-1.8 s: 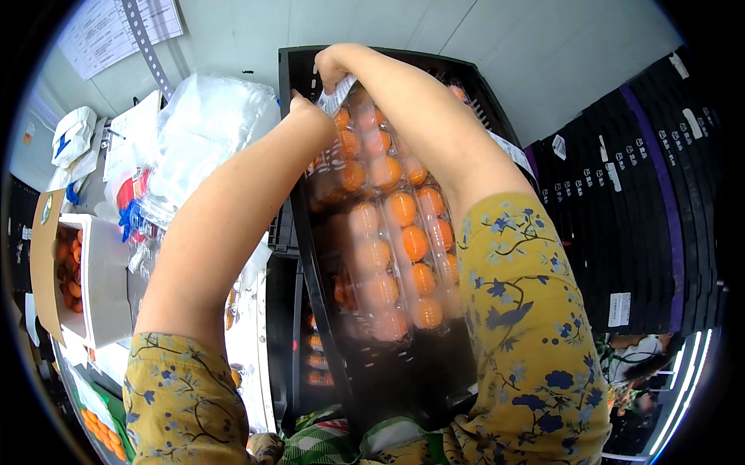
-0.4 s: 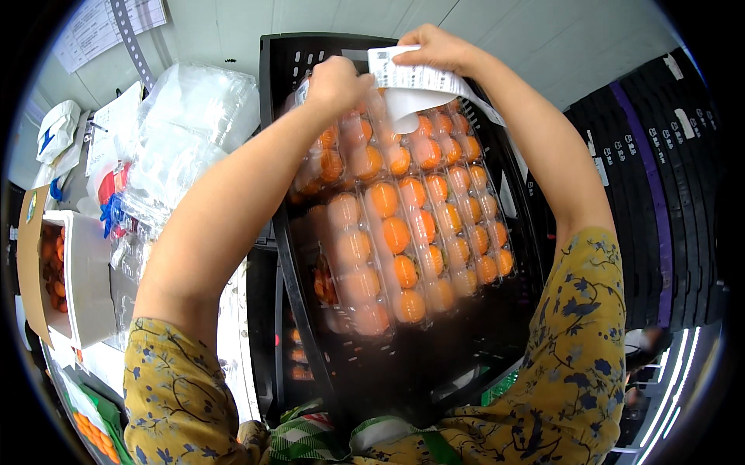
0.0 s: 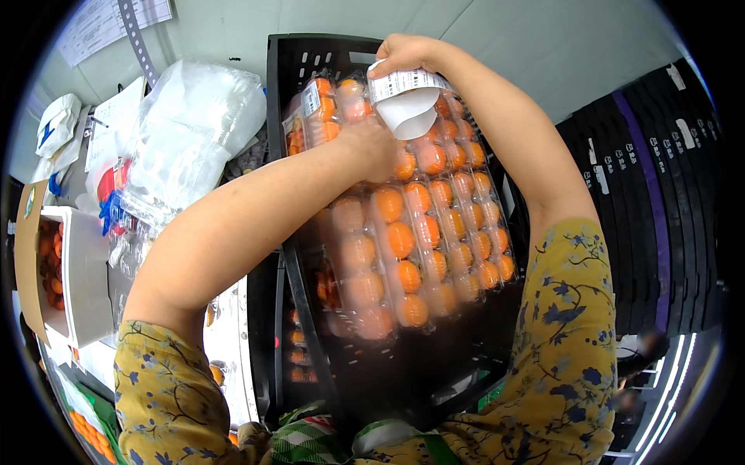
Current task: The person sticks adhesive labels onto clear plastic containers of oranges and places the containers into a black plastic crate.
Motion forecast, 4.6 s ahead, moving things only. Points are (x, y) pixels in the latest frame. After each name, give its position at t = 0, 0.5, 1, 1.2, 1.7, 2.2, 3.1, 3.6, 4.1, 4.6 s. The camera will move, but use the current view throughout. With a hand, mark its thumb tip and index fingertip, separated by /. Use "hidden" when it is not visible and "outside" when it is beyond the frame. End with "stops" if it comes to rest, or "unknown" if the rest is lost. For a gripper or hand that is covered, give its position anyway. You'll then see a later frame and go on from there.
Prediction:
white strip of printed adhesive labels: (407, 88) (387, 92) (375, 91) (388, 87) (390, 87) (441, 90) (527, 61) (440, 92) (402, 91) (392, 97)
left hand: (392, 161)/(381, 148) (376, 164)/(381, 149) (375, 165)/(379, 149) (370, 141)/(370, 131) (343, 126)/(344, 114) (402, 66)/(394, 88) (451, 129)/(433, 103) (401, 148)/(397, 136) (394, 162)/(390, 146) (392, 151)/(390, 138)
right hand: (369, 80)/(379, 76) (357, 90)/(362, 87) (351, 98)/(360, 90) (354, 97)/(362, 90) (362, 85)/(372, 81) (408, 69)/(421, 78) (498, 26)/(497, 28) (411, 84)/(419, 83) (382, 93)/(392, 88) (374, 100)/(381, 89)

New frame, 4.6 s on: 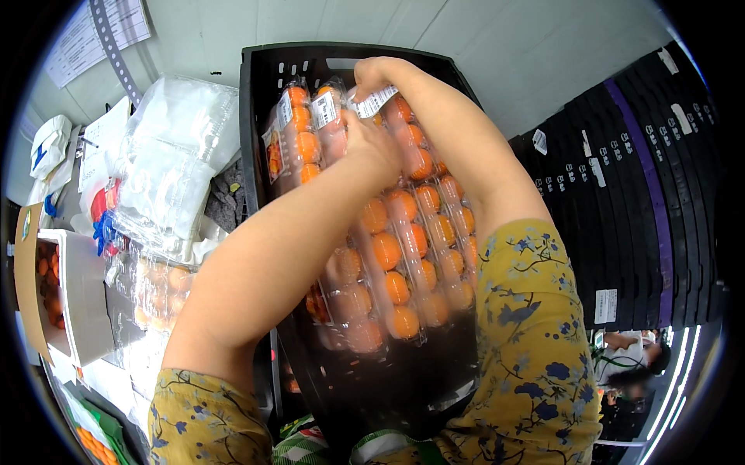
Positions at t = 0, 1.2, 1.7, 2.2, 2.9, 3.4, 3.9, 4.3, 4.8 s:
white strip of printed adhesive labels: (377, 101) (452, 85) (460, 112) (456, 110) (416, 89) (412, 85) (413, 88) (398, 96) (394, 99)
left hand: (378, 158)/(376, 144) (403, 76)/(395, 92) (425, 109)/(415, 113) (410, 94)/(403, 97) (429, 164)/(405, 123) (394, 152)/(394, 138) (414, 179)/(391, 141) (417, 182)/(400, 153) (417, 182)/(400, 153)
right hand: (358, 105)/(366, 93) (413, 69)/(433, 74) (418, 88)/(428, 89) (420, 90)/(427, 89) (393, 88)/(402, 81) (397, 88)/(404, 79) (395, 91)/(404, 83) (383, 97)/(393, 87) (386, 98)/(389, 86)

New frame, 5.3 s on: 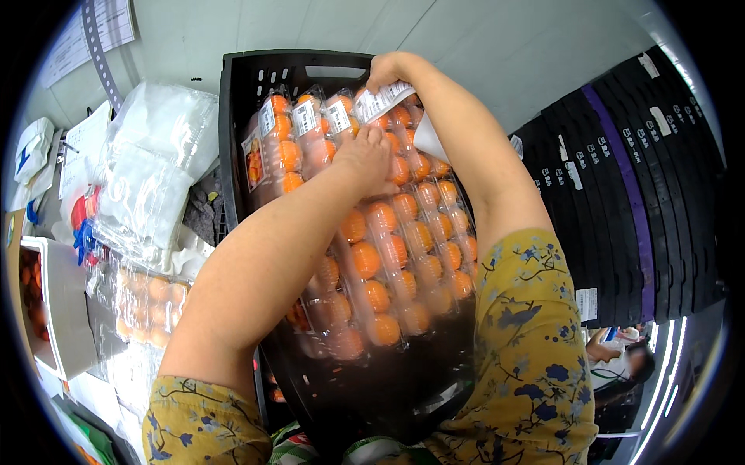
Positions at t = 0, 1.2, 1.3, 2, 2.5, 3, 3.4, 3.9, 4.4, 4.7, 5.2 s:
white strip of printed adhesive labels: (388, 100) (451, 137) (451, 137) (454, 138) (560, 100) (470, 107) (428, 104) (391, 111) (387, 113) (401, 105) (471, 111)
left hand: (395, 191)/(378, 145) (422, 121)/(413, 119) (423, 122)/(413, 117) (411, 113)/(403, 112) (412, 144)/(407, 139) (424, 162)/(406, 147) (422, 172)/(390, 152) (415, 190)/(395, 148) (418, 177)/(393, 143) (425, 175)/(394, 143) (434, 106)/(423, 116)
right hand: (373, 95)/(377, 91) (416, 103)/(416, 102) (414, 101)/(416, 102) (412, 100)/(426, 106) (559, 54)/(570, 52) (440, 89)/(447, 79) (402, 95)/(403, 86) (382, 111)/(382, 100) (384, 110)/(382, 99) (387, 103)/(394, 95) (437, 82)/(455, 91)

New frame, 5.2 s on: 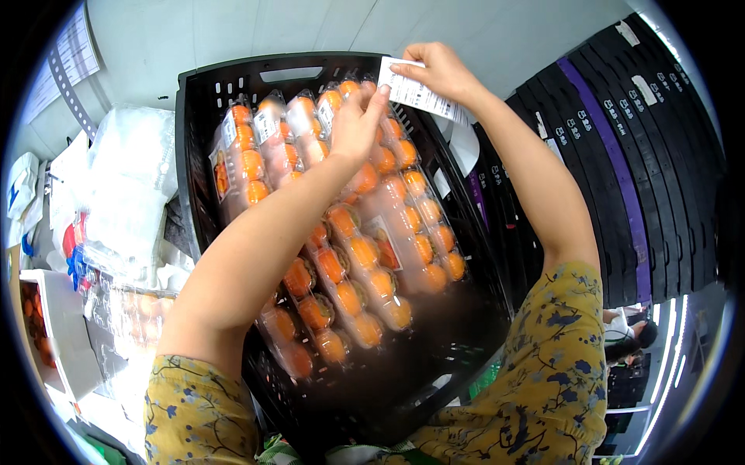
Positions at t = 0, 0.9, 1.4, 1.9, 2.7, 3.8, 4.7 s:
white strip of printed adhesive labels: (428, 95) (428, 132) (442, 110) (421, 99) (366, 103) (367, 104) (503, 117)
left hand: (387, 96)/(379, 107) (392, 112)/(384, 107) (394, 136)/(389, 119) (412, 167)/(378, 148) (411, 175)/(378, 153) (414, 176)/(378, 159) (420, 98)/(420, 104)
right hand: (390, 71)/(411, 76) (396, 102)/(403, 103) (420, 82)/(427, 89) (396, 85)/(402, 81) (359, 98)/(360, 86) (367, 101)/(362, 79) (458, 55)/(477, 69)

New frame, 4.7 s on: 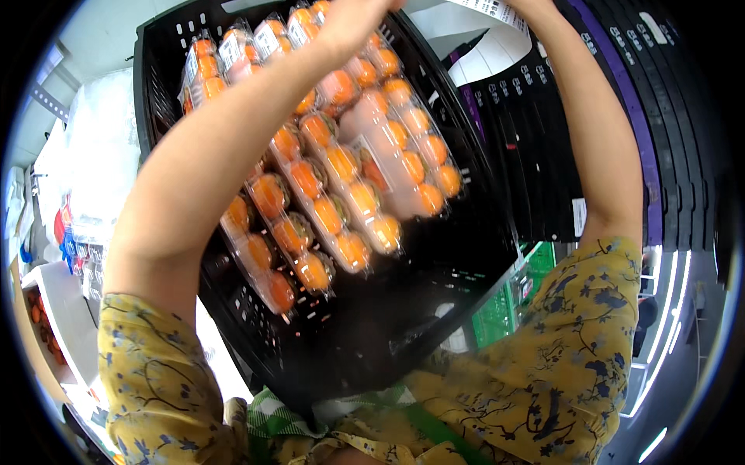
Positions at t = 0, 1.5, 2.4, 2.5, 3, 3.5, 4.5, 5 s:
white strip of printed adhesive labels: (495, 21) (522, 150) (431, 104) (422, 101) (407, 107) (426, 97) (469, 169) (459, 150)
left hand: outside/(397, 10) (467, 192)/(457, 164) (455, 211)/(433, 158) (454, 211)/(432, 158) (456, 212)/(434, 161) (455, 215)/(434, 160) (435, 164)/(427, 161) (412, 143)/(396, 141)
right hand: outside (495, 122)/(502, 114) (401, 106)/(408, 83) (394, 107)/(400, 82) (392, 108)/(389, 83) (411, 96)/(416, 78) (442, 153)/(427, 135) (432, 114)/(438, 113)

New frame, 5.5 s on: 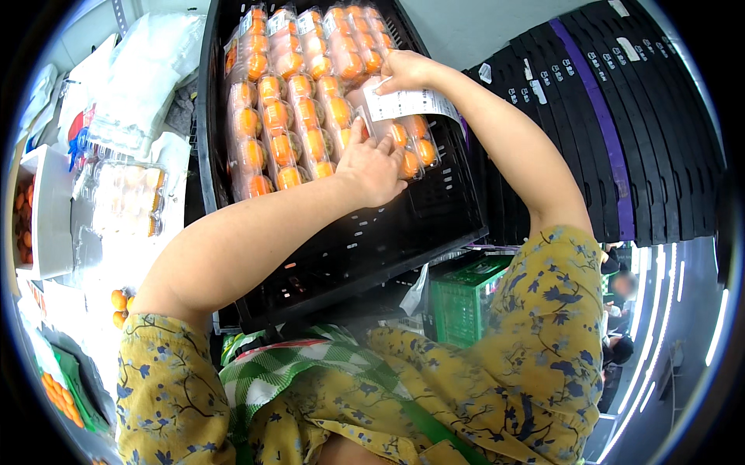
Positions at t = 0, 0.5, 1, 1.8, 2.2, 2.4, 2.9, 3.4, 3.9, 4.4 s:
white strip of printed adhesive labels: (413, 103) (389, 99) (388, 97) (431, 127) (427, 131) (428, 130) (420, 94) (401, 84) (360, 101) (362, 101)
left hand: (400, 182)/(397, 146) (404, 180)/(398, 145) (381, 135)/(371, 128) (398, 115)/(392, 119) (381, 116)/(373, 115) (381, 113)/(373, 112) (372, 103)/(347, 106) (373, 182)/(367, 141) (375, 187)/(369, 142) (341, 137)/(334, 128)
right hand: (382, 96)/(392, 84) (369, 92)/(376, 78) (372, 93)/(376, 75) (406, 99)/(411, 102) (396, 97)/(390, 95) (393, 94)/(394, 98) (398, 67)/(399, 61) (368, 79)/(383, 73) (342, 105)/(346, 84) (343, 100)/(346, 83)

